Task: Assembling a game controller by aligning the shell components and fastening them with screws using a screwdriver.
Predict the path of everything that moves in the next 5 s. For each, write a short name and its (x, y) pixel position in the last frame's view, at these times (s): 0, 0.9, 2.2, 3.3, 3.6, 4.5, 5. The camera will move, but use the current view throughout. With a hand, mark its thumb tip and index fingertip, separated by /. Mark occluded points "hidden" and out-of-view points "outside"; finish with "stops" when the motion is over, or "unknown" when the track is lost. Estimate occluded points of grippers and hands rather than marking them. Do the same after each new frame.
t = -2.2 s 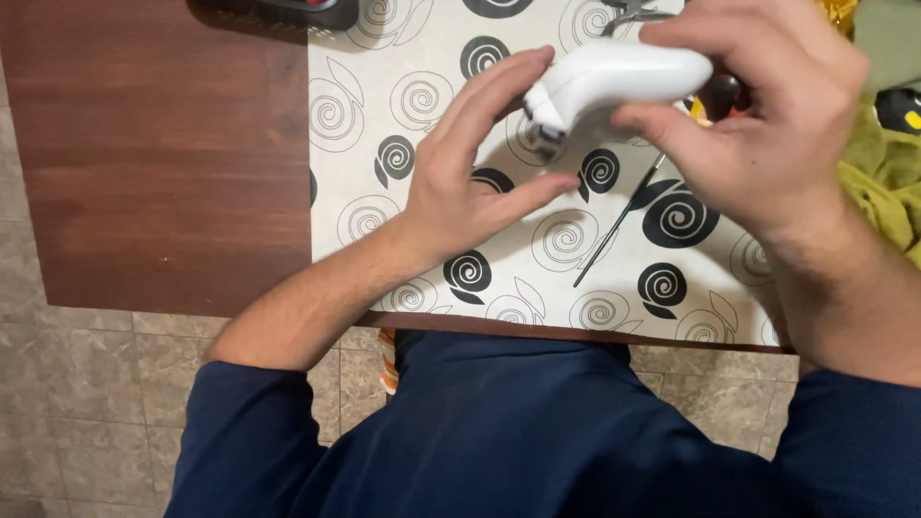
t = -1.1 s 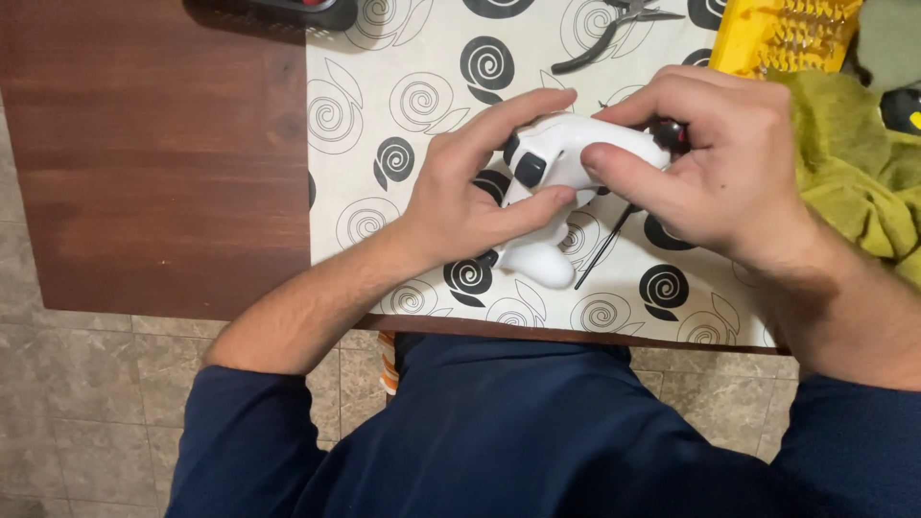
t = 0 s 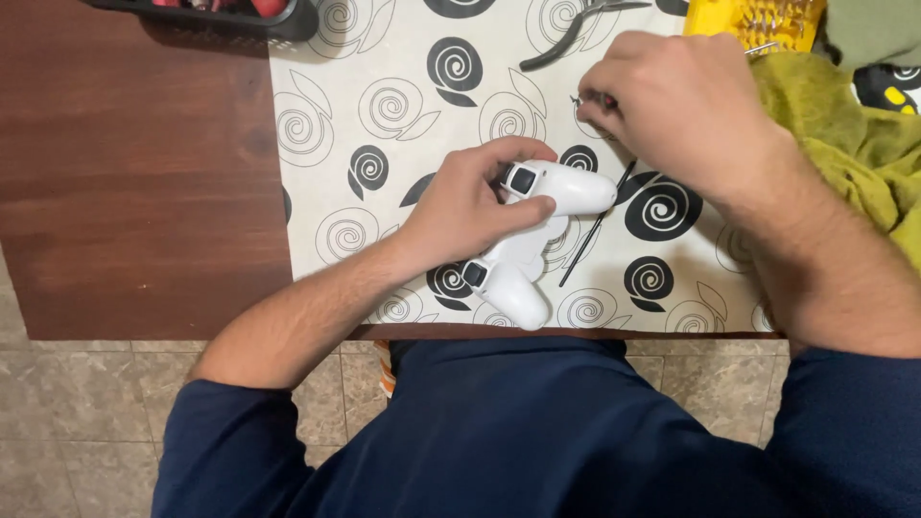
white game controller: (532, 230) (527, 217) (529, 213) (517, 218) stops
red and black screwdriver: (603, 99) (622, 94) (645, 74) (587, 128) (560, 144) stops
left hand: (546, 205)/(554, 163) (542, 188)/(546, 143) (540, 185)/(552, 140) (533, 172)/(547, 134) stops
right hand: (582, 103)/(598, 98) (594, 100)/(590, 99) (615, 94)/(586, 47) (568, 146)/(573, 99) (553, 180)/(558, 124) (524, 186)/(530, 168) (556, 170)/(563, 117)

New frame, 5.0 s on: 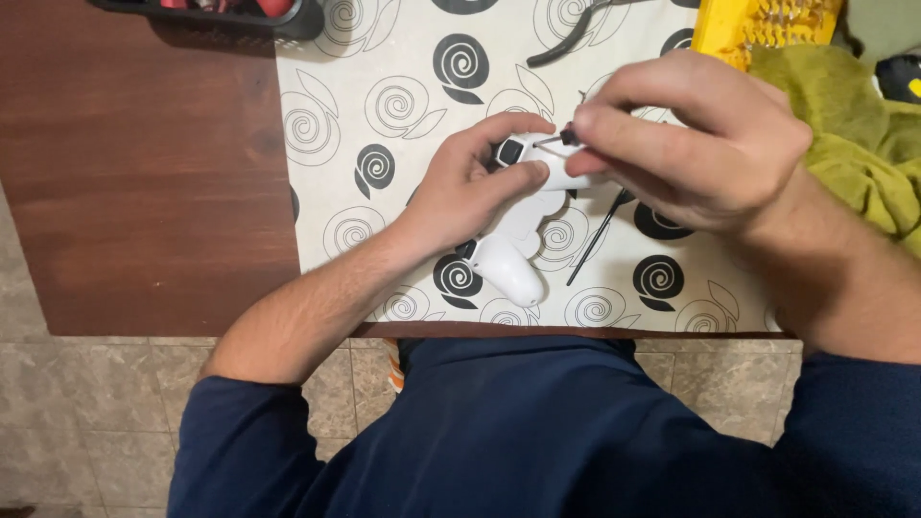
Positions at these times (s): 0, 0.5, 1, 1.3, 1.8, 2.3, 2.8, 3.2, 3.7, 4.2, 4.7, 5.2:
red and black screwdriver: (570, 135) (564, 144) (557, 133) (562, 141) (565, 140) (618, 106) (595, 115) (593, 123) hidden hidden hidden hidden
right hand: (565, 168)/(573, 114) (558, 168)/(563, 116) (587, 145)/(560, 106) (538, 170)/(559, 124) (548, 173)/(562, 125) (595, 103)/(608, 60) (575, 125)/(582, 81) (565, 140)/(577, 98) (557, 166)/(537, 116) (564, 159)/(552, 123) (563, 159)/(541, 120) (552, 193)/(535, 158)

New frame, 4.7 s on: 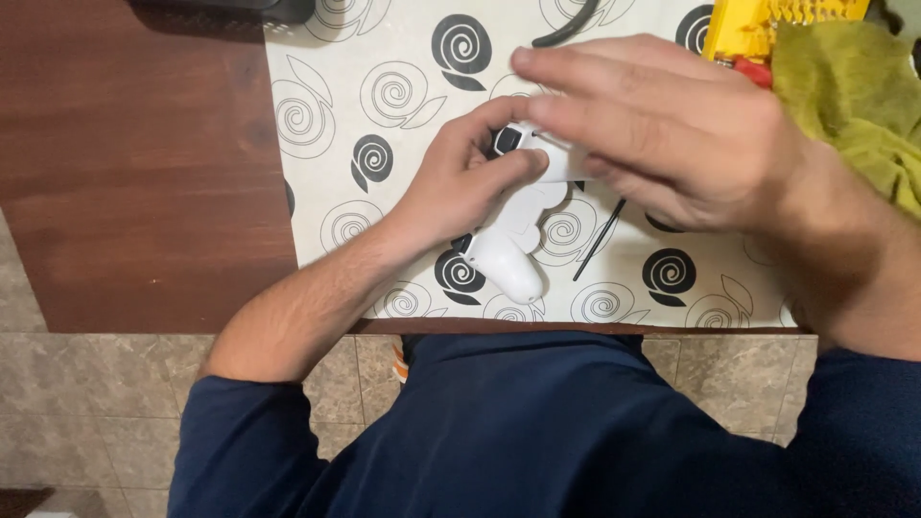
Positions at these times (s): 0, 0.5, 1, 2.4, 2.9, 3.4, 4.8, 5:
white game controller: (518, 211) (520, 213) (520, 209) (525, 201) (534, 157) (530, 150) (525, 166) (535, 169)
red and black screwdriver: hidden hidden (564, 111) (647, 89) (692, 42) (688, 110) (663, 108) (674, 101)
left hand: (537, 158)/(555, 122) (545, 155)/(557, 117) (544, 154)/(555, 122) (543, 152)/(555, 111) (536, 136)/(535, 68) (532, 138)/(529, 64) (529, 183)/(494, 79) (531, 197)/(505, 81)
right hand: (566, 150)/(542, 108) (554, 188)/(536, 150) (564, 143)/(561, 84) (620, 99)/(633, 41) (620, 79)/(629, 26) (585, 165)/(589, 99) (577, 153)/(581, 55) (587, 150)/(594, 51)

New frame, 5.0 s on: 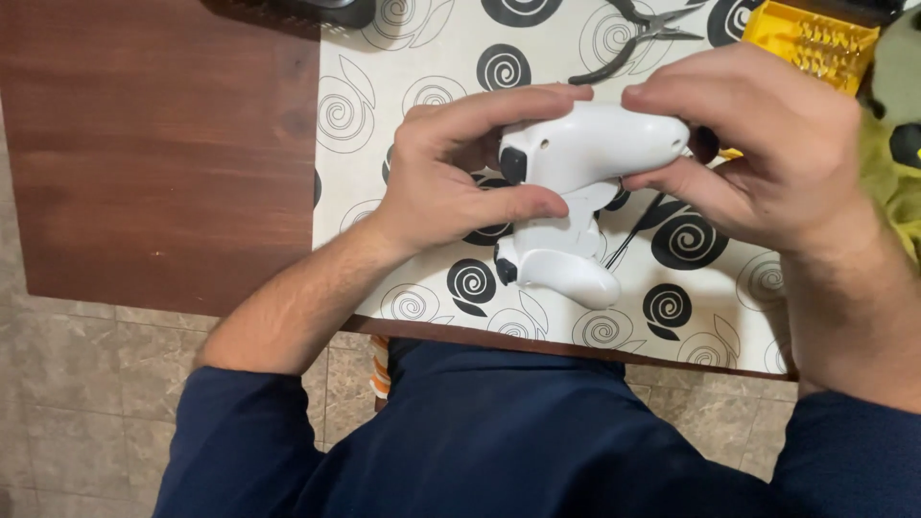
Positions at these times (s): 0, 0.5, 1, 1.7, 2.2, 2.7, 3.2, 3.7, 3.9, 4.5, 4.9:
white game controller: (573, 187) (576, 198) (478, 122) (490, 122) (496, 123) (490, 118) (491, 116) (524, 133) (529, 132) (539, 111) (531, 131)
red and black screwdriver: (702, 144) (707, 148) hidden hidden (676, 133) (681, 130) (685, 127) (732, 129) (744, 126) hidden hidden
left hand: (566, 211)/(561, 105) (565, 218)/(565, 112) (467, 39)/(447, 49) (485, 41)/(471, 40) (490, 48)/(471, 47) (479, 39)/(467, 25) (478, 43)/(468, 22) (509, 77)/(486, 41) (513, 84)/(492, 46) (517, 74)/(494, 23) (496, 92)/(476, 66)
right hand: (619, 177)/(637, 93) (627, 188)/(643, 100) (587, 168)/(587, 128) (555, 208)/(547, 194) (558, 198)/(554, 178) (559, 212)/(558, 198) (548, 205)/(546, 176) (540, 249)/(600, 205) (538, 247)/(610, 207) (551, 219)/(595, 173) (569, 223)/(575, 171)

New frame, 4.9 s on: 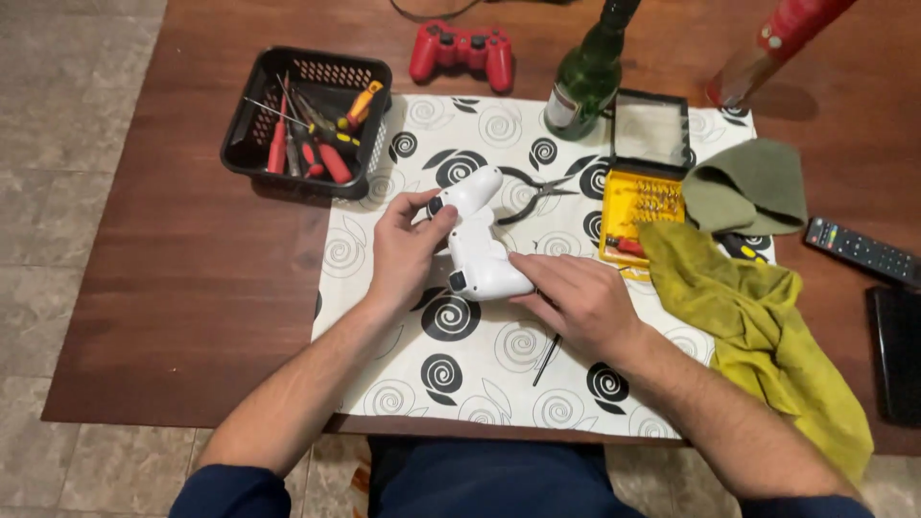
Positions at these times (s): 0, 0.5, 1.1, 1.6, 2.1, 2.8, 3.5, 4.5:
white game controller: (476, 237) (489, 237) (498, 228) (526, 254) (532, 277) (525, 264) (528, 256) (462, 211)
left hand: (451, 215)/(438, 200) (446, 207)/(445, 169) (535, 282)/(536, 252) (531, 287)/(531, 245) (535, 303)/(531, 250) (531, 294)/(515, 257) (534, 293)/(529, 250) (506, 283)/(492, 250)
right hand: (508, 296)/(505, 258) (532, 295)/(528, 257) (530, 291)/(533, 241) (535, 290)/(532, 233) (539, 299)/(539, 256) (529, 286)/(532, 251) (528, 288)/(530, 259) (518, 272)/(524, 263)

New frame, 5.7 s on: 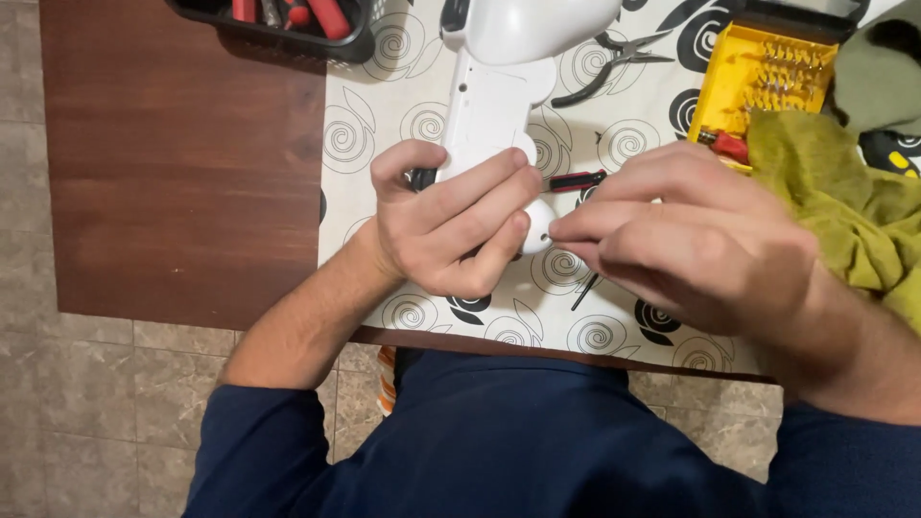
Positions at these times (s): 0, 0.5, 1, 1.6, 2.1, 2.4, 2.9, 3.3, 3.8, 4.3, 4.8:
white game controller: (497, 115) (495, 116) (493, 118) (502, 122) (507, 119) (514, 122) (528, 151) (529, 151) (516, 132) (517, 130) (497, 120)
red and black screwdriver: (578, 181) (578, 181) (578, 181) (826, 160) (726, 195) (683, 241) (655, 225) (660, 208) (653, 213) (655, 202) (670, 199)
left hand: (506, 221)/(518, 231) (507, 222)/(519, 229) (505, 222)/(521, 231) (510, 219)/(523, 234) (515, 217)/(529, 230) (530, 215)/(536, 229) (553, 238)/(551, 244) (555, 233)/(554, 237) (545, 217)/(547, 220) (552, 211)/(550, 215) (532, 200)/(536, 205)
right hand: (576, 254)/(593, 241) (598, 270)/(572, 243) (579, 222)/(568, 172) (829, 155)/(778, 111) (742, 190)/(727, 177) (693, 261)/(640, 230) (627, 265)/(665, 214) (648, 231)/(685, 204) (653, 247)/(684, 200) (614, 228)/(667, 166) (684, 214)/(696, 167)

